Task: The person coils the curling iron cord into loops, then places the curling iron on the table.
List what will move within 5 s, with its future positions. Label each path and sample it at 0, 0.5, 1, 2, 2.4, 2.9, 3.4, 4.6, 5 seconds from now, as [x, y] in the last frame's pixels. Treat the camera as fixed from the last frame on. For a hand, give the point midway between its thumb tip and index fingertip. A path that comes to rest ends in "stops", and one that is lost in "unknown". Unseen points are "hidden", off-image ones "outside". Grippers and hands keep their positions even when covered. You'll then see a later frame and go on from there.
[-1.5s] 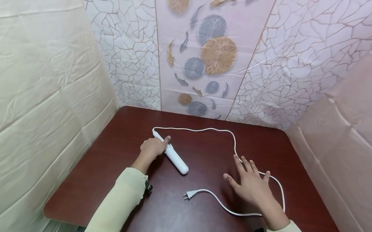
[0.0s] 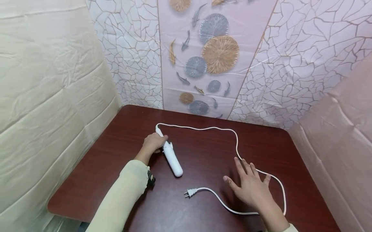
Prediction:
white curling iron with power cord: [170, 152] [171, 146] [174, 143] [183, 139] [190, 140] [199, 150] [195, 149] [199, 145] [198, 146]
left hand: [168, 140] [174, 131] [177, 128] [193, 128] [202, 136] [210, 154] [206, 151] [199, 148] [200, 146]

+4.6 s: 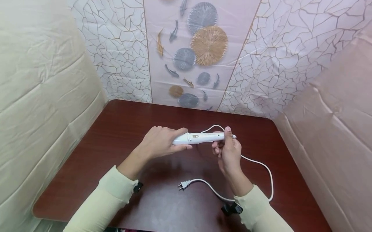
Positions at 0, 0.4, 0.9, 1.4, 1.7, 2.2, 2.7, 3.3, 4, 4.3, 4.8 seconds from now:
white curling iron with power cord: [191, 139] [190, 139] [189, 141] [188, 143] [187, 141] [183, 138] [183, 136] [192, 144] [191, 142] [188, 141] [185, 143]
right hand: [225, 131] [224, 132] [222, 134] [222, 135] [225, 138] [224, 153] [216, 140] [221, 134] [208, 147] [205, 160] [217, 153]

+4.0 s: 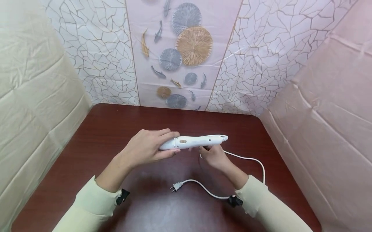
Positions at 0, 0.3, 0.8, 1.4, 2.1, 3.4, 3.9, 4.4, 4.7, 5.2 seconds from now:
white curling iron with power cord: [180, 142] [177, 142] [174, 144] [177, 148] [177, 143] [172, 137] [169, 137] [168, 138] [168, 137] [173, 144]
left hand: [182, 144] [179, 143] [175, 145] [178, 149] [179, 144] [174, 137] [171, 138] [170, 138] [170, 138] [174, 144]
right hand: [197, 147] [194, 160] [205, 152] [212, 141] [208, 147] [200, 153] [209, 149] [211, 145] [212, 144] [215, 136]

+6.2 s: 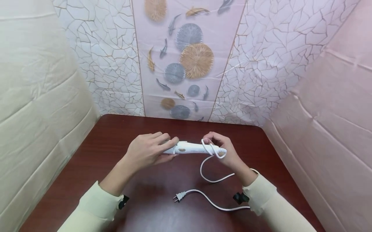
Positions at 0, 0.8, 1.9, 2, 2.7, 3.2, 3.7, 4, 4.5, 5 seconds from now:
white curling iron with power cord: [179, 148] [174, 140] [174, 143] [174, 145] [176, 148] [181, 152] [183, 152] [182, 150] [179, 146] [176, 143]
left hand: [180, 146] [174, 139] [174, 144] [175, 144] [177, 148] [182, 151] [183, 151] [184, 149] [180, 146] [176, 143]
right hand: [207, 142] [202, 146] [206, 149] [205, 149] [208, 140] [211, 140] [209, 146] [208, 148] [198, 156] [202, 163]

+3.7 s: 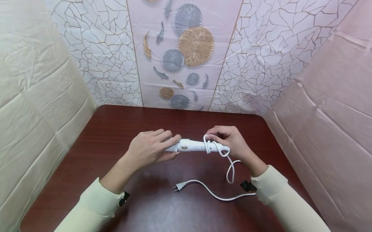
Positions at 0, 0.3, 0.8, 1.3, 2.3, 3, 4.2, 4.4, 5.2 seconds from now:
white curling iron with power cord: [182, 145] [182, 143] [178, 139] [175, 135] [178, 143] [181, 149] [178, 136] stops
left hand: [183, 144] [183, 142] [179, 138] [175, 136] [179, 142] [181, 148] [178, 136] stops
right hand: [209, 138] [208, 140] [198, 148] [201, 155] [208, 139] [209, 140] [197, 148] [199, 149] [203, 149]

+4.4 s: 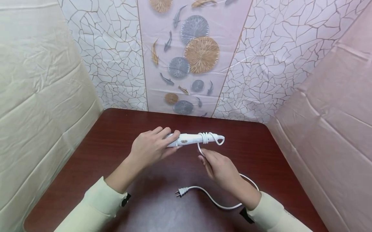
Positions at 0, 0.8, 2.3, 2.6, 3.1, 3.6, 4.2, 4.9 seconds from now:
white curling iron with power cord: [181, 140] [182, 139] [184, 142] [184, 145] [185, 149] [187, 153] [188, 149] [186, 132]
left hand: [182, 139] [183, 140] [184, 142] [185, 144] [185, 148] [187, 151] [188, 146] [186, 130]
right hand: [203, 154] [207, 154] [212, 150] [213, 146] [214, 140] [215, 139] [211, 140] [208, 147]

